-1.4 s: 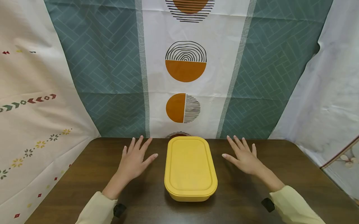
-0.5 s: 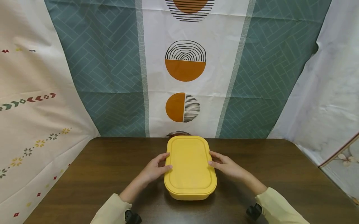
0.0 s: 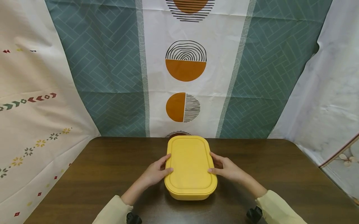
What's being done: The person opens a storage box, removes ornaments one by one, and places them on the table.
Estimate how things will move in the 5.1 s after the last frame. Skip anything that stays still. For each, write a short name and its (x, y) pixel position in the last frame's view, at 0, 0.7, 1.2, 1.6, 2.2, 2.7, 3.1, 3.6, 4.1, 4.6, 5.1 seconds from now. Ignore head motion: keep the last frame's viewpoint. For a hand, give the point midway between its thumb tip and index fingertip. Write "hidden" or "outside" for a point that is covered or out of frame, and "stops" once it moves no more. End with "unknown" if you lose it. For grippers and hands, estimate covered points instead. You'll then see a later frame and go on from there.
yellow box lid: (190, 164) (191, 160) (186, 158) (169, 160) (137, 166) (123, 173) (121, 176) (124, 174) stops
left hand: (170, 162) (170, 161) (164, 159) (146, 159) (115, 165) (102, 172) (101, 174) (104, 171) (108, 170) (123, 166) (146, 163)
right hand: (207, 161) (208, 159) (206, 155) (189, 156) (158, 161) (143, 169) (140, 176) (140, 178) (137, 178) (143, 171) (167, 167)

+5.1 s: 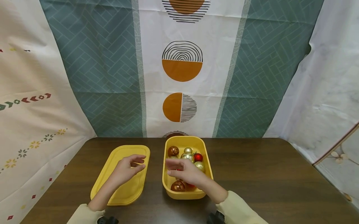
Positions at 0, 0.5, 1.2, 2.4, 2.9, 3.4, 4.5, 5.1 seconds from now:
shiny bronze ball ornament: (178, 187) (178, 187) (177, 186) (196, 160) (219, 147) (226, 147) (224, 150) (219, 151)
left hand: (143, 163) (163, 163) (167, 165) stops
right hand: (164, 167) (173, 181) (174, 186) (195, 159) (220, 147) (227, 146) (225, 148) (224, 143)

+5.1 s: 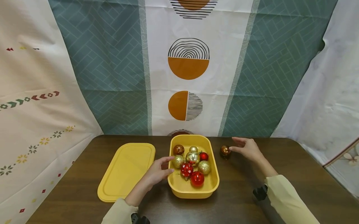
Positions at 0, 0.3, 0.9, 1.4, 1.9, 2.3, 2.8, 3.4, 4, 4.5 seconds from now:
shiny red ball ornament: (197, 179) (197, 179) (197, 179) (197, 179) (196, 179) (196, 179) (197, 175) (211, 158) (228, 155) (227, 160)
right hand: (230, 143) (223, 147) (203, 166) (196, 174) (195, 177) (195, 177) (197, 174) (212, 158) (229, 154) (227, 159)

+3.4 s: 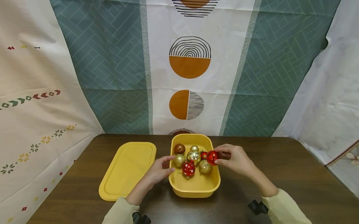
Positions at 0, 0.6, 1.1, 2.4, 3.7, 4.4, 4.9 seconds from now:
shiny red ball ornament: (213, 157) (230, 155) (228, 159) stops
right hand: (213, 157) (230, 154) (229, 158) (230, 153) (189, 167) stops

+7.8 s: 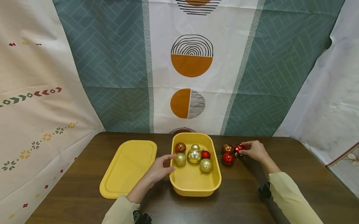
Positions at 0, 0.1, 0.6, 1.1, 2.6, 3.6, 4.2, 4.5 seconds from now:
red polka-dot ball ornament: (239, 150) (239, 150) (239, 150) (244, 158) stops
right hand: (240, 149) (240, 149) (240, 149) (243, 148) (200, 152) (192, 154) (193, 153) (197, 153)

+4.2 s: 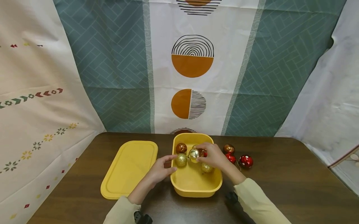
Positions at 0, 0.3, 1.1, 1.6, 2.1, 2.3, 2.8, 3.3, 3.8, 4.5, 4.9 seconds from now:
large shiny gold ball ornament: (195, 155) (196, 154) (224, 155) (234, 164) (235, 169) (236, 170) (236, 170) (235, 170) (235, 170) hidden hidden
right hand: (194, 154) (197, 153) (227, 155) (236, 163) (236, 168) (236, 168) (237, 169) (238, 164) (222, 162) (204, 161) (205, 167)

